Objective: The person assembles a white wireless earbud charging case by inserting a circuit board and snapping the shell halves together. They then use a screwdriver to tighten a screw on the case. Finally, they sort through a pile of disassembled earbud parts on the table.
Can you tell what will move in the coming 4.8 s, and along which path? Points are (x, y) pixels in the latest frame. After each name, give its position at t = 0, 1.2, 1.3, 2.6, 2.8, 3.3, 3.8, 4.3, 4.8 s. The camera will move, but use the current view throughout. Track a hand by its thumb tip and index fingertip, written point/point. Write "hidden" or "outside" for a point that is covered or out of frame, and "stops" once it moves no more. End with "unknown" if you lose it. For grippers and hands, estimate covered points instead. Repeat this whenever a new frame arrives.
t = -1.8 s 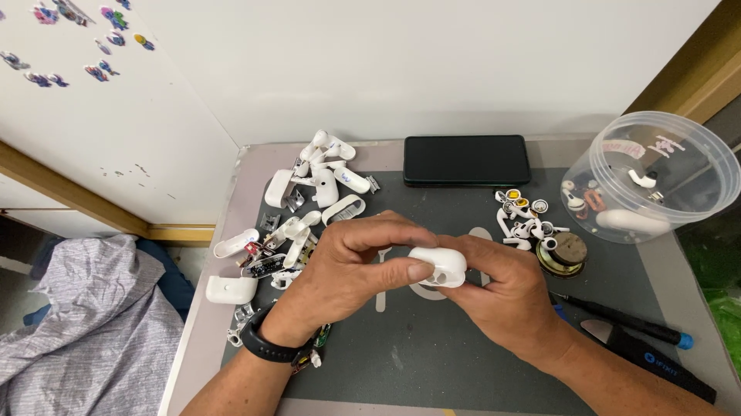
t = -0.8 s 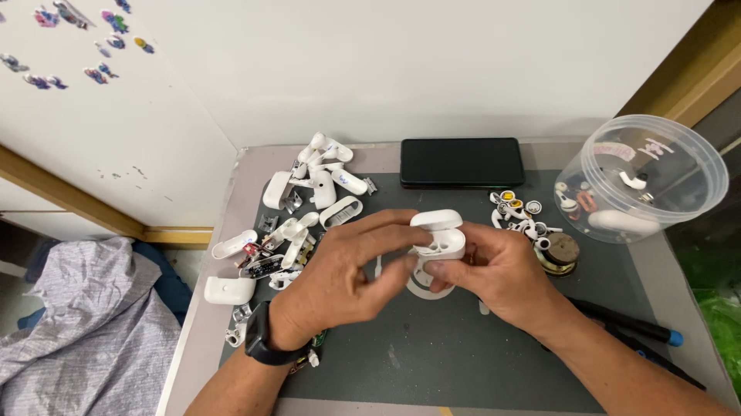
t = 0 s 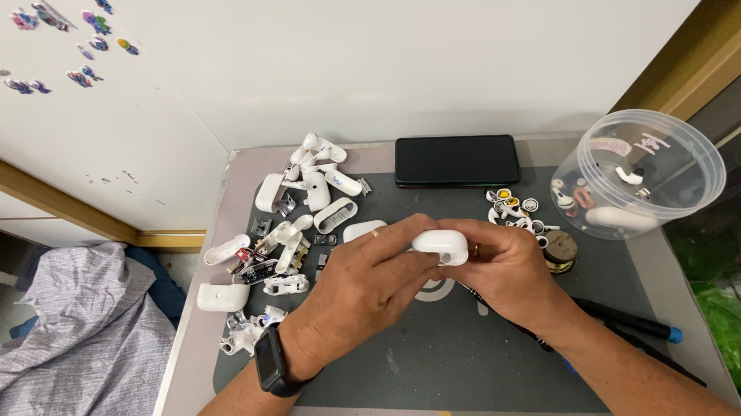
white earbud charging case with hinged lid: (440, 247) (444, 251) (428, 243) (437, 261) (409, 242) (419, 261) (477, 373) (393, 397) (396, 382)
blue-handled screwdriver: (568, 365) (568, 365) (568, 365) (568, 365) (568, 365) (568, 365) (568, 365) (568, 365) (592, 336)
left hand: (436, 260)/(436, 256) (444, 277)/(444, 223) (428, 252)/(434, 217) (450, 303)/(443, 212) (418, 263)/(413, 214) (429, 277)/(437, 237) (475, 386)/(492, 359) (382, 358)/(405, 349) (371, 349)/(396, 339)
right hand: (431, 274)/(431, 229) (435, 279)/(425, 258) (429, 272)/(422, 264) (477, 227)/(460, 190) (561, 165)/(562, 140) (612, 329)/(617, 317) (506, 404)/(506, 353) (604, 363)/(618, 352) (588, 352)/(591, 331)

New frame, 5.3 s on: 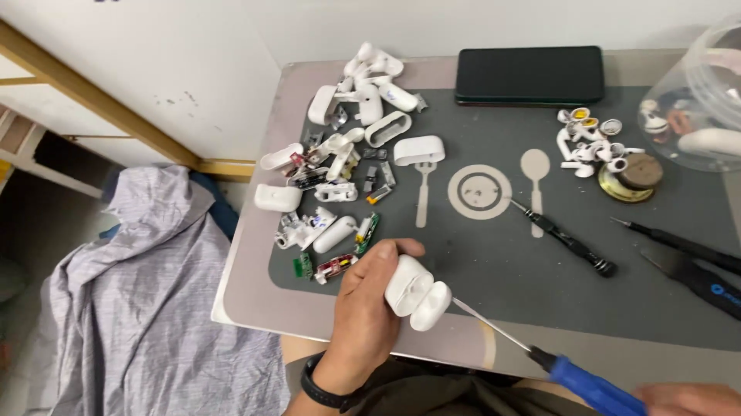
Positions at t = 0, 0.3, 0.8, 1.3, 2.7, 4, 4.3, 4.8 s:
white earbud charging case with hinged lid: (416, 292) (415, 297) (417, 298) (426, 302) (394, 280) (450, 326) (454, 326) (406, 264)
blue-handled screwdriver: (547, 324) (508, 360) (499, 347) (485, 336) (530, 333) (514, 382) (518, 373) (651, 310)
left hand: (388, 246)/(421, 252) (389, 249)/(422, 257) (390, 252)/(421, 262) (410, 264)/(420, 274) (376, 235)/(398, 258) (441, 285)/(452, 302) (444, 286)/(453, 306) (374, 248)/(396, 229)

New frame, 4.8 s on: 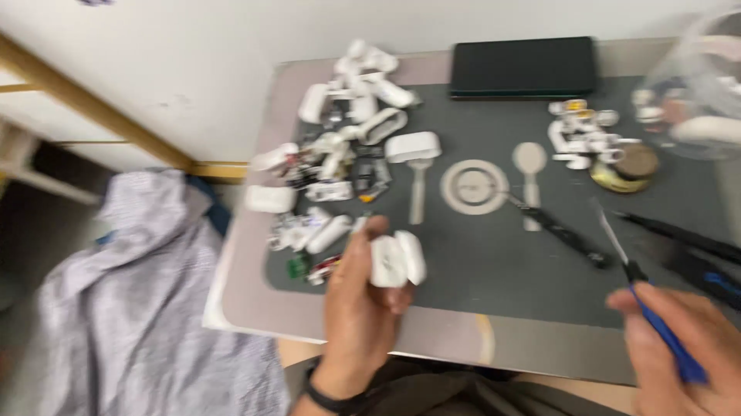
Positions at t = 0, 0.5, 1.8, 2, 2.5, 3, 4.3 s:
white earbud charging case with hinged lid: (396, 260) (419, 271) (498, 296) (495, 297) (482, 292) (463, 291) (473, 281)
blue-handled screwdriver: (644, 298) (620, 261) stops
left hand: (363, 245)/(385, 225) (422, 294)/(416, 287) (508, 316)/(479, 264) (503, 320)/(476, 272) (485, 325)/(464, 258) (451, 312)/(437, 254) (458, 296)/(458, 257)
right hand: (635, 316)/(628, 285) (569, 310)/(567, 280) (501, 321)/(525, 237) (495, 323)/(519, 239) (495, 314)/(494, 295) (471, 318)/(469, 279) (488, 305)/(481, 252)

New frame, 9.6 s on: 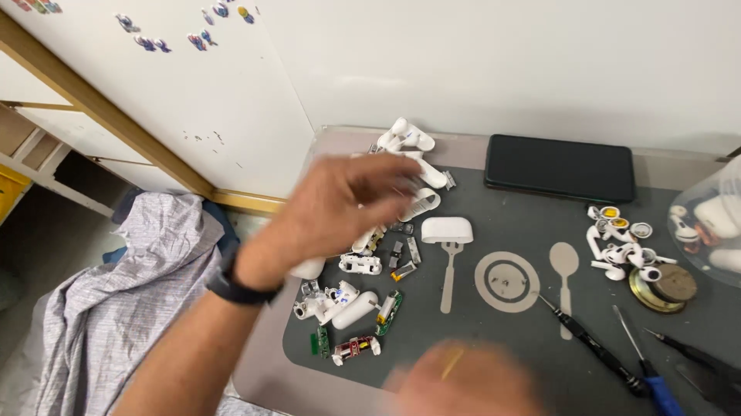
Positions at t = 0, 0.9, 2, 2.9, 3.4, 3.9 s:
left hand: (409, 204)/(423, 178) (488, 290)/(499, 256) (472, 290)/(501, 258) (480, 291)/(489, 267) (481, 288)/(484, 291) (475, 285)/(486, 281)
right hand: (442, 375)/(417, 370) (507, 284)/(485, 280) (498, 291)/(472, 296) (492, 305)/(487, 285) (489, 305)/(488, 280) (494, 302)/(490, 277)

